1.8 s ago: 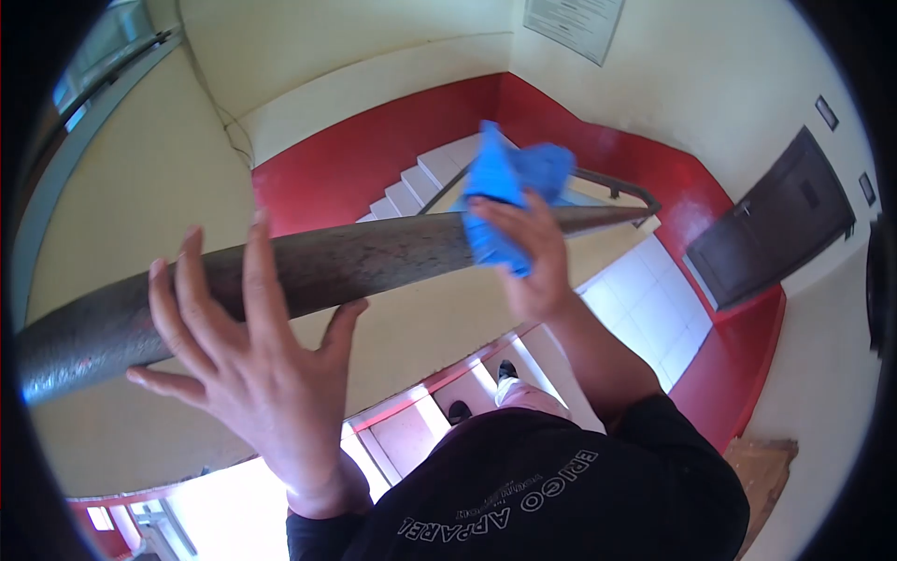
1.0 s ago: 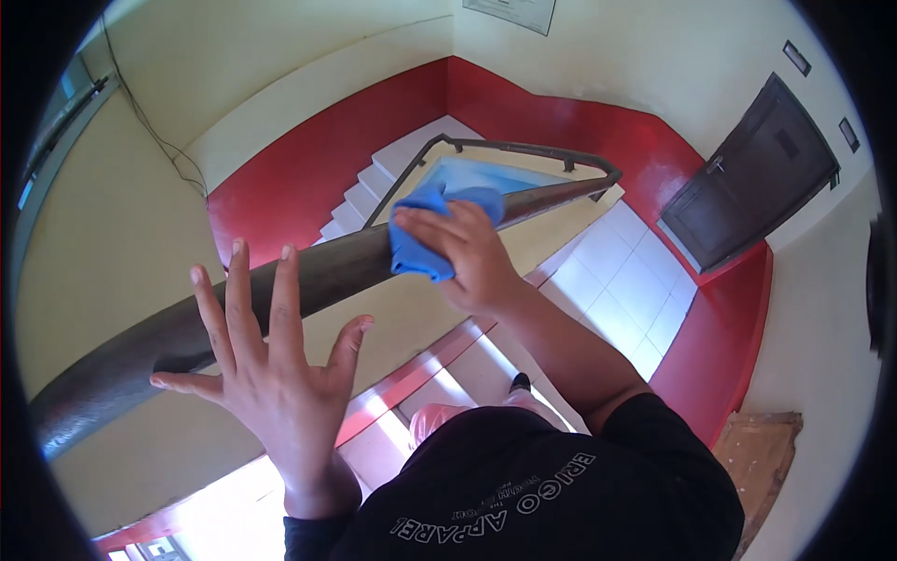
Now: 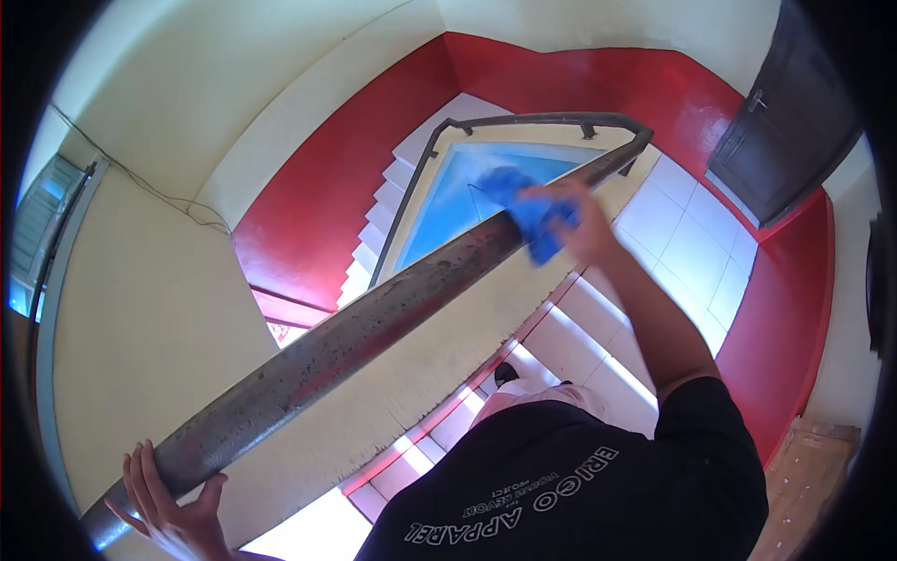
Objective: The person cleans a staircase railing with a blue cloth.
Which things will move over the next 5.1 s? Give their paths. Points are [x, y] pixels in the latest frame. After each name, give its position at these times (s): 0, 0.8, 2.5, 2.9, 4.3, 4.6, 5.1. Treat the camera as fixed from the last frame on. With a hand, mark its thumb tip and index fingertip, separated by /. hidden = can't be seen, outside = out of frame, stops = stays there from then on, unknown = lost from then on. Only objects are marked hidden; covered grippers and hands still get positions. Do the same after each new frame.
blue cloth: [533, 212] [553, 184] hidden hidden [564, 199] [595, 171] [551, 208]
left hand: [219, 472]/[139, 441] [223, 468]/[157, 433] unknown

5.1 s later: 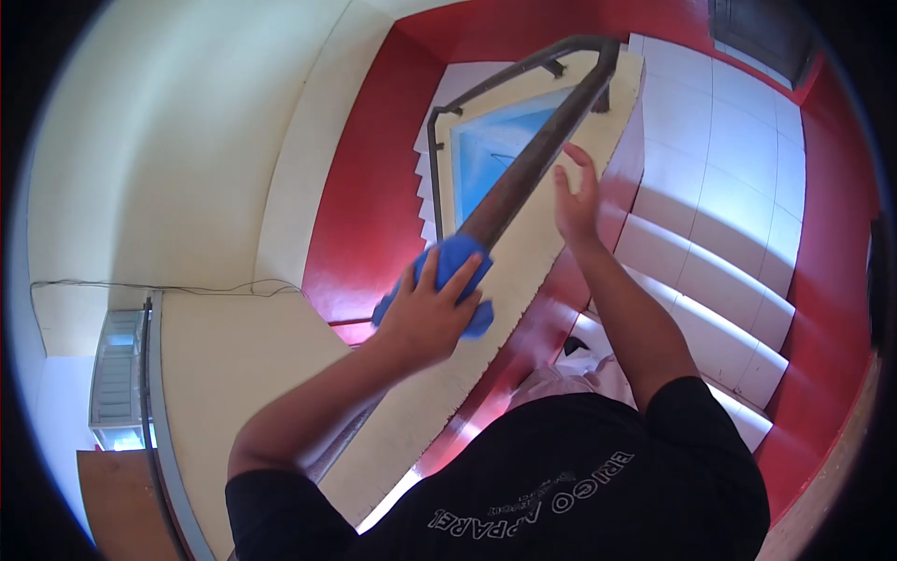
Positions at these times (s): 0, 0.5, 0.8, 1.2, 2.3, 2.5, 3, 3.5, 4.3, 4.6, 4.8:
blue cloth: [446, 278] [519, 197] [410, 283] [468, 209] [445, 261] [478, 300] [476, 281] [467, 310] [330, 476] [320, 442] [343, 421]
left hand: [451, 312]/[478, 285] [500, 235]/[512, 223] [427, 266]/[431, 254] [478, 203]/[476, 218] [446, 231]/[475, 248] [479, 238]/[499, 252] [447, 233]/[469, 250] [432, 259]/[452, 276] [348, 479]/[312, 477] [344, 447]/[333, 424] [354, 420]/[346, 395]
right hand: [557, 166]/[563, 148] [631, 295]/[631, 287] [653, 293]/[652, 284] [526, 205]/[550, 186] [512, 152]/[563, 153] [512, 153]/[564, 154] [513, 152]/[564, 153] [512, 151]/[563, 152] [507, 151]/[555, 148] [508, 176]/[545, 149] [474, 334]/[472, 280]

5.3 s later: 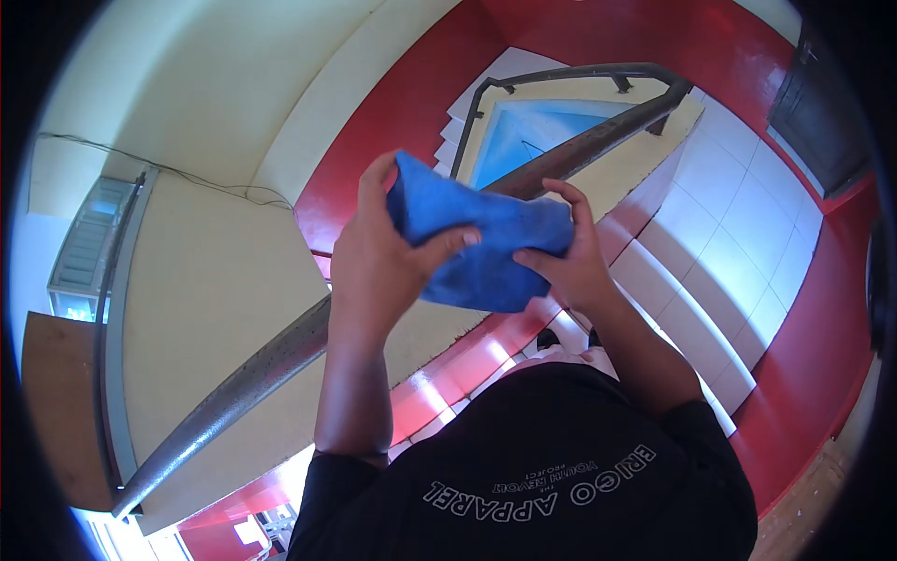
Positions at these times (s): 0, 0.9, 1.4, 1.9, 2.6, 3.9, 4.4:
blue cloth: [479, 241] [507, 193] [458, 215] [574, 149] [609, 130] [598, 150] [638, 152]
left hand: [466, 231]/[402, 168] [385, 281]/[332, 275] [371, 276]/[331, 275] [365, 280]/[333, 279] [362, 285]/[331, 278] [374, 265]/[340, 269] [372, 262]/[342, 262]
right hand: [512, 264]/[541, 189] [521, 222]/[501, 168] [449, 245]/[446, 207] [537, 132]/[564, 146] [616, 136]/[613, 129] [619, 116]/[593, 123] [621, 146]/[631, 145]

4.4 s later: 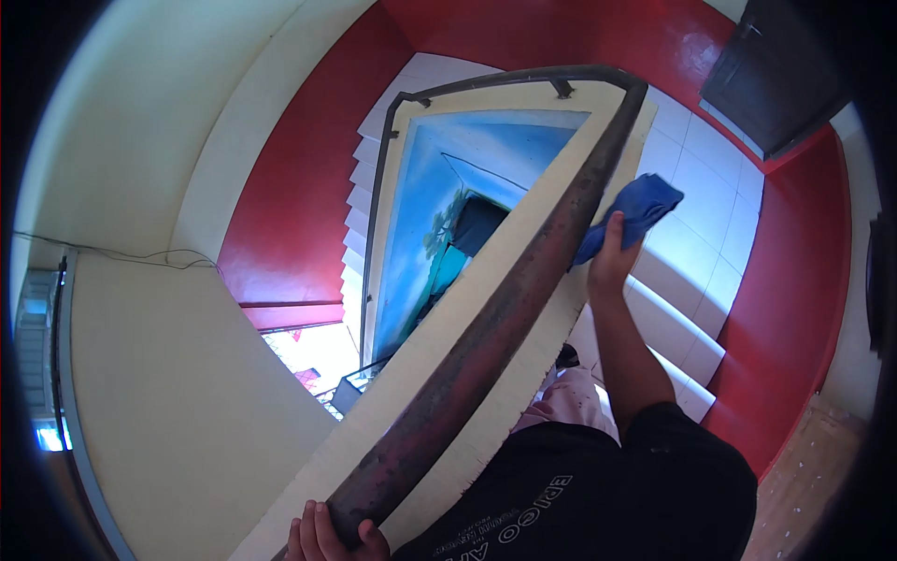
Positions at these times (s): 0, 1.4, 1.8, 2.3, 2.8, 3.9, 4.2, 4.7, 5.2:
blue cloth: [635, 212] [535, 263] [361, 527] outside outside outside outside outside outside
left hand: [362, 517]/[316, 506] [355, 543]/[316, 539] outside outside outside outside outside outside outside
right hand: [617, 209]/[622, 199] [541, 285]/[541, 253] [402, 524]/[337, 522] outside outside outside outside outside outside

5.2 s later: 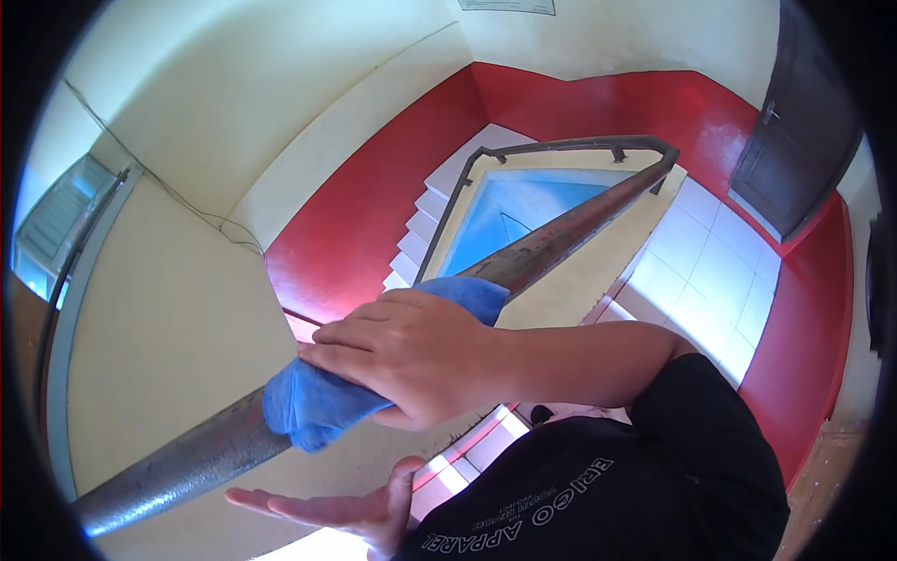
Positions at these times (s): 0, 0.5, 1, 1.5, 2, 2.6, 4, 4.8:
blue cloth: [350, 381] [598, 199] [625, 195] [621, 198] [623, 183] [610, 210] [610, 213] [587, 212]
left hand: [421, 462]/[259, 505] [410, 457]/[303, 459] [566, 259]/[519, 224] [547, 228]/[509, 206] [555, 230]/[511, 210] [840, 354]/[837, 345] [752, 347]/[751, 327] [527, 296]/[505, 243]
right hand: [373, 397]/[324, 351] [595, 207]/[595, 192] [631, 209]/[629, 183] [629, 209]/[619, 182] [628, 191]/[627, 175] [623, 212]/[613, 184] [617, 224]/[606, 191] [598, 225]/[583, 196]

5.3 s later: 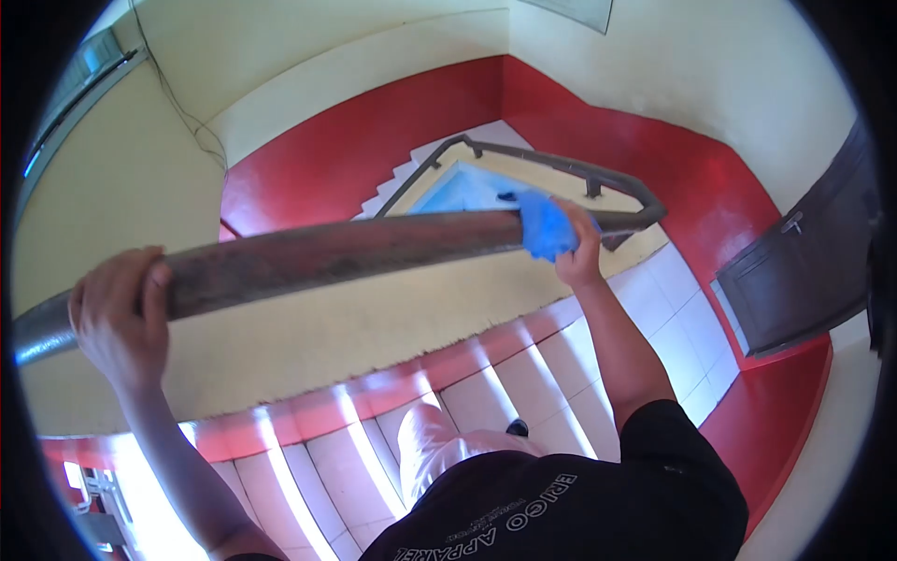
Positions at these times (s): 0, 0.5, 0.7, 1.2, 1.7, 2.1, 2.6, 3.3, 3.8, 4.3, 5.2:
blue cloth: [547, 224] [553, 219] [433, 229] [562, 214] [581, 224] [459, 251] [486, 257] [520, 263] [519, 251] [496, 195] [301, 236]
left hand: [167, 268]/[146, 255] [142, 245]/[138, 249] [175, 261]/[151, 244] [165, 320]/[117, 267] [155, 322]/[117, 272] [162, 334]/[117, 283] [180, 356]/[122, 290] [177, 362]/[123, 298] [171, 363]/[122, 299] [179, 371]/[130, 306] [179, 349]/[130, 296]
right hand: [556, 234]/[550, 201] [558, 226]/[553, 200] [436, 253]/[420, 196] [563, 232]/[555, 202] [580, 231]/[581, 207] [483, 268]/[473, 222] [508, 275]/[505, 240] [574, 232]/[545, 214] [504, 249]/[523, 225] [477, 229]/[479, 195] [252, 225]/[271, 259]

